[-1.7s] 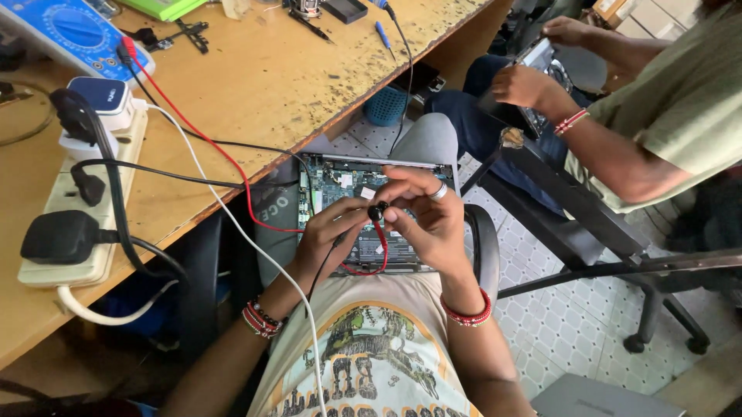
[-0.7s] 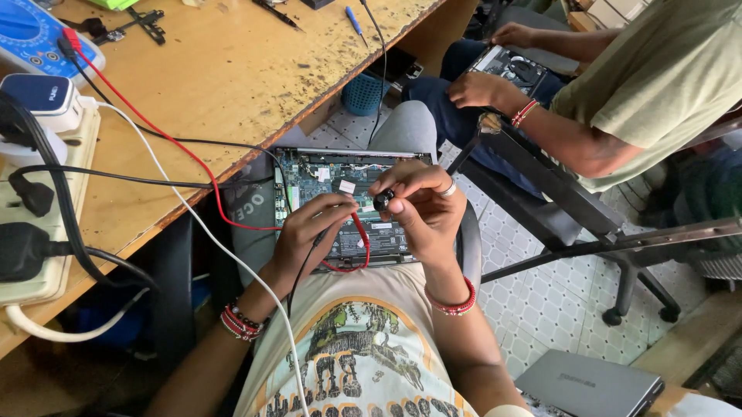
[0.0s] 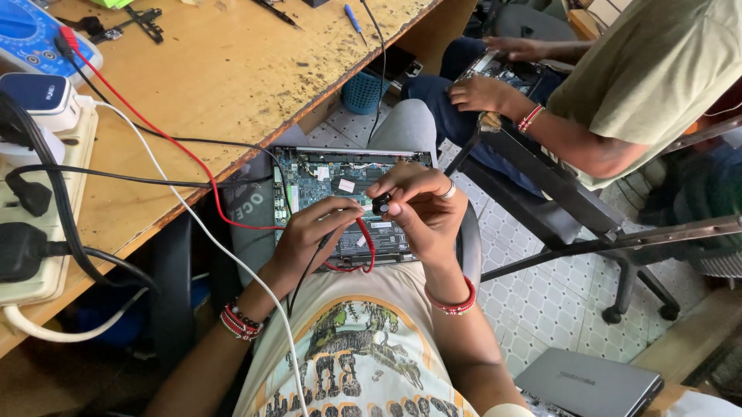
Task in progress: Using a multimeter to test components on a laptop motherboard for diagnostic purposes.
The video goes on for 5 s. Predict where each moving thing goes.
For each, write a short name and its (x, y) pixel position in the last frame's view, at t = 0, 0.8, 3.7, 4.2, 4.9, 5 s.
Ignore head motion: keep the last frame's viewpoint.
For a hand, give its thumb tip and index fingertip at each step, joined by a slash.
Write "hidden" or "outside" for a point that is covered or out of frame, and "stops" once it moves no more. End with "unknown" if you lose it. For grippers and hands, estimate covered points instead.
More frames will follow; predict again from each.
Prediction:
red multimeter probe: (363, 228) (365, 229) (357, 220) (338, 188) (347, 175) (346, 174)
black multimeter probe: (328, 236) (331, 236) (327, 232) (308, 209) (280, 194) (279, 195)
left hand: (351, 215)/(365, 212) (352, 217)/(365, 215) (348, 219)/(359, 211) (326, 199)/(334, 188) (302, 187)/(303, 173) (303, 187)/(300, 174)
right hand: (389, 203)/(401, 201) (387, 206)/(399, 205) (503, 339)/(538, 250) (319, 196)/(319, 186) (336, 174)/(332, 164) (331, 174)/(328, 161)

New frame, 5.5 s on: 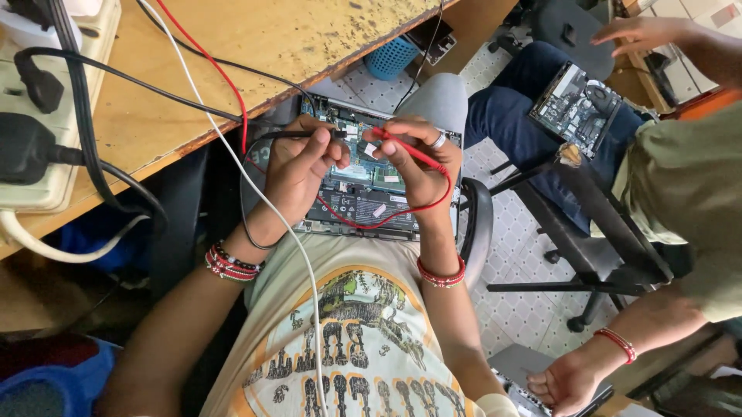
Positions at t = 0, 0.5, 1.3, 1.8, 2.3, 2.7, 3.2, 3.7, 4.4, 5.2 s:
red multimeter probe: (407, 148) (410, 169) (415, 170) (415, 168) (415, 168) (417, 169) (419, 170) (415, 164) stops
black multimeter probe: (306, 134) (317, 144) (322, 149) (320, 147) (321, 147) (324, 152) (323, 150) (319, 147) (315, 143) (313, 143)
left hand: (324, 135)/(332, 130) (333, 149)/(342, 140) (337, 158)/(343, 149) (338, 153)/(340, 146) (340, 152)/(341, 145) (344, 161)/(348, 154) (341, 161)/(345, 153) (340, 154)/(341, 148) (335, 149)/(334, 143) (337, 147)/(338, 142)
right hand: (381, 146)/(384, 131) (380, 159)/(381, 154) (386, 165)/(387, 161) (384, 164)/(386, 161) (383, 160)/(385, 160) (386, 163)/(388, 162) (390, 165)/(391, 164) (385, 159)/(386, 158) (383, 156)/(384, 154) (382, 153)/(384, 153)

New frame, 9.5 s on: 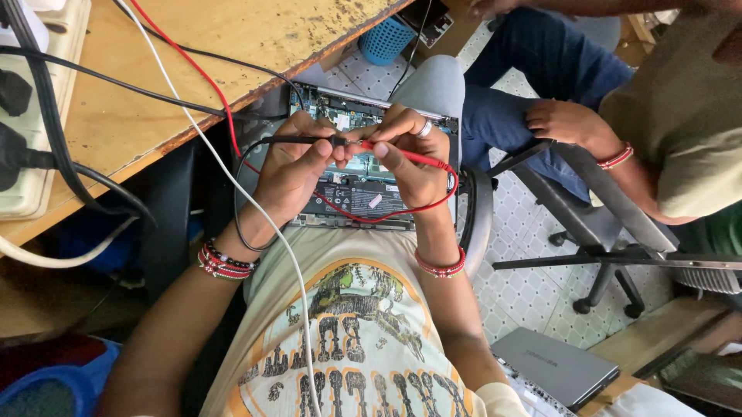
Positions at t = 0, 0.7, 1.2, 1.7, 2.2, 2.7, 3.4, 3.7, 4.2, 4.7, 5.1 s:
left hand: (327, 148)/(328, 135) (324, 149)/(329, 136) (326, 153)/(329, 140) (326, 150)/(327, 139) (323, 147)/(324, 134) (320, 147)/(325, 135) (322, 158)/(327, 143) (323, 161)/(328, 146) (326, 164)/(331, 150) (325, 163)/(329, 149) (320, 155)/(321, 141)

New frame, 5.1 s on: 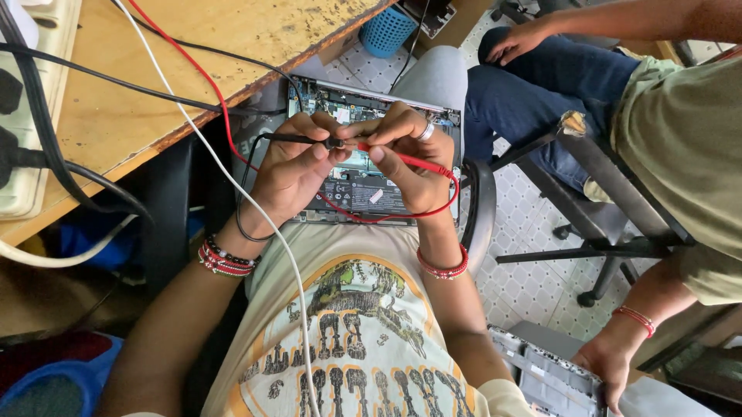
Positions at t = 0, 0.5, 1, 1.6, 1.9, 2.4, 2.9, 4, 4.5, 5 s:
red multimeter probe: (403, 158) (400, 158) (404, 162) (406, 164) (401, 164) (398, 162) (397, 161) (408, 159) (413, 167) (430, 175)
black multimeter probe: (303, 139) (300, 138) (301, 140) (304, 143) (300, 139) (297, 138) (296, 137) (298, 145) (315, 153) (354, 186)
left hand: (321, 150)/(321, 136) (319, 147)/(318, 134) (318, 151)/(322, 137) (318, 156)/(322, 143) (316, 150)/(318, 138) (314, 149)/(313, 136) (314, 148)/(312, 135) (325, 156)/(318, 144) (331, 156)/(339, 131) (348, 196)/(365, 189)
right hand: (370, 150)/(372, 149) (366, 148)/(369, 146) (372, 153)/(371, 152) (372, 158)/(373, 156) (366, 155)/(367, 154) (362, 155)/(364, 151) (364, 151)/(366, 148) (374, 139)/(366, 139) (373, 141)/(371, 143) (383, 162)/(383, 165)

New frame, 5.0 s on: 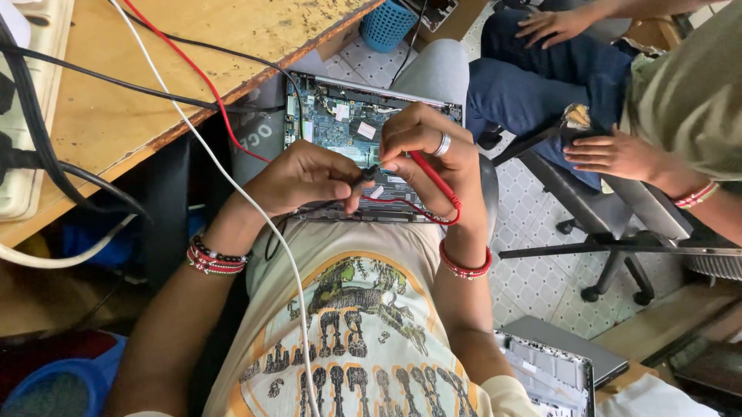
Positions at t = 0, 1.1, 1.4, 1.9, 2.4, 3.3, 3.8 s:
red multimeter probe: (429, 171) (428, 142) (431, 141) (432, 143) (433, 148) (423, 156) (430, 142)
black multimeter probe: (354, 183) (327, 161) (327, 163) (329, 167) (330, 167) (323, 153) (326, 156)
left hand: (347, 193)/(365, 186) (350, 167)/(361, 165) (348, 166)/(359, 168) (351, 168)/(361, 173) (354, 173)/(361, 176) (343, 157)/(353, 151) (346, 160)/(356, 151)
right hand: (381, 158)/(382, 161) (390, 158)/(391, 148) (393, 158)/(393, 148) (393, 163)/(394, 154) (389, 168)/(393, 162) (381, 157)/(383, 149) (394, 150)/(395, 144)

